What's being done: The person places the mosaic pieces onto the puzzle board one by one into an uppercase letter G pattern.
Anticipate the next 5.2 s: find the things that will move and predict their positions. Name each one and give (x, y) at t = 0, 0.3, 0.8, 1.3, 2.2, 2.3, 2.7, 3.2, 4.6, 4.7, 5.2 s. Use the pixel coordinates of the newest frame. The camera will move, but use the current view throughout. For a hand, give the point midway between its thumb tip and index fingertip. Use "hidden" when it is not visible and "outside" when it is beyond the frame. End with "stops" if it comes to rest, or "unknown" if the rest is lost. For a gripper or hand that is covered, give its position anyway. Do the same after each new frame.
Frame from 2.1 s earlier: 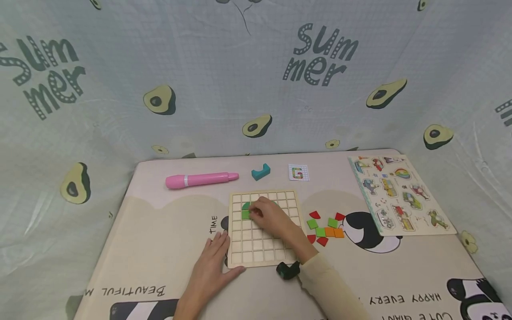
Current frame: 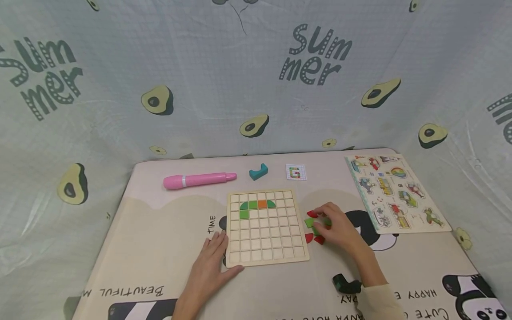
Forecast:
orange square tile: (336, 231) (336, 231) (336, 231) (336, 232) (337, 233) (337, 233) (336, 230) (320, 218) (257, 218) (256, 218) (245, 223)
right hand: (310, 219) (319, 223) (330, 230) (332, 233) (332, 235) (332, 235) (334, 231) (319, 219) (255, 217) (253, 218) (242, 223)

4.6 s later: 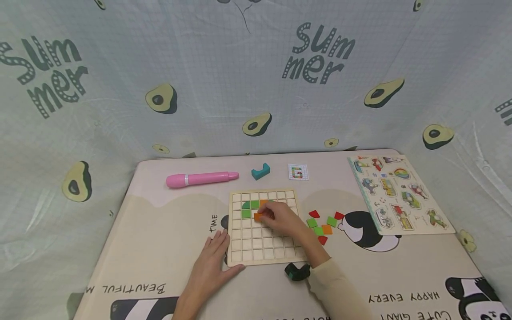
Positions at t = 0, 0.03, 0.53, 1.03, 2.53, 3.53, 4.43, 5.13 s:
orange square tile: (258, 217) (257, 217) (246, 222) stops
light green square tile: (312, 223) (312, 223) (312, 223) (312, 223) hidden (313, 222) (314, 221) (297, 218)
right hand: (256, 216) (255, 217) (243, 222) (242, 223) (282, 215) (308, 223) (308, 223) (290, 220)

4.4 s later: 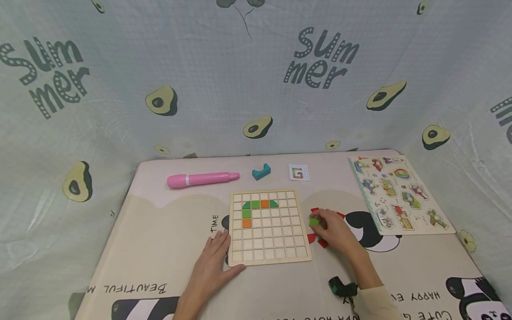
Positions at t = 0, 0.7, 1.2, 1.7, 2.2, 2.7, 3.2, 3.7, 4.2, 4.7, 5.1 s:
light green square tile: (314, 221) (298, 219) (276, 221) (256, 226) (247, 233) stops
right hand: (309, 223) (291, 220) (272, 221) (252, 227) (244, 232) (244, 233) (252, 227) (266, 220) (286, 213) (302, 210) (309, 210)

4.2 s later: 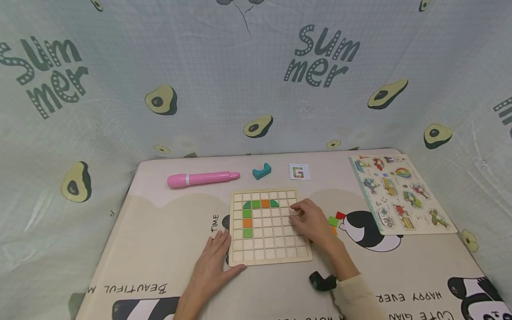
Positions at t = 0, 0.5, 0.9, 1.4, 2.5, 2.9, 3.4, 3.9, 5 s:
red quarter-circle tile: (317, 211) (317, 211) (317, 210) (317, 210) (303, 205) (286, 214) (265, 225) (250, 238) (248, 243)
right hand: (287, 213) (303, 209) (310, 209) (312, 210) (300, 208) (282, 215) (262, 228) (246, 241) (245, 243)

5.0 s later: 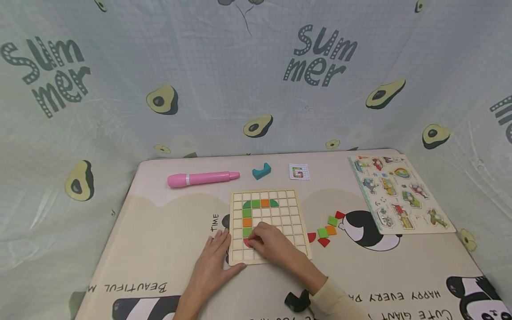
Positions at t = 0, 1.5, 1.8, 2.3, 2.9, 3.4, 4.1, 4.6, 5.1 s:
light green square tile: (333, 221) (333, 221) (333, 221) (332, 220) (332, 220) (332, 222) (322, 216) (303, 218) (283, 227)
right hand: (245, 242) (303, 219) (316, 219) (330, 220) (330, 222) (330, 222) (320, 215) (302, 217) (281, 226)

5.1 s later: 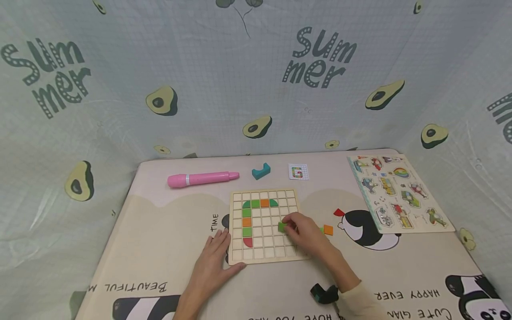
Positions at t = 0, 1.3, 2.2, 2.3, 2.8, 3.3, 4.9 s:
light green square tile: (282, 227) (257, 242) stops
orange square tile: (328, 230) (328, 230) (328, 230) (328, 230) (328, 230) (329, 229) (316, 221)
right hand: (280, 226) (254, 242) (271, 233) (276, 231) (299, 227) (322, 229) (315, 223)

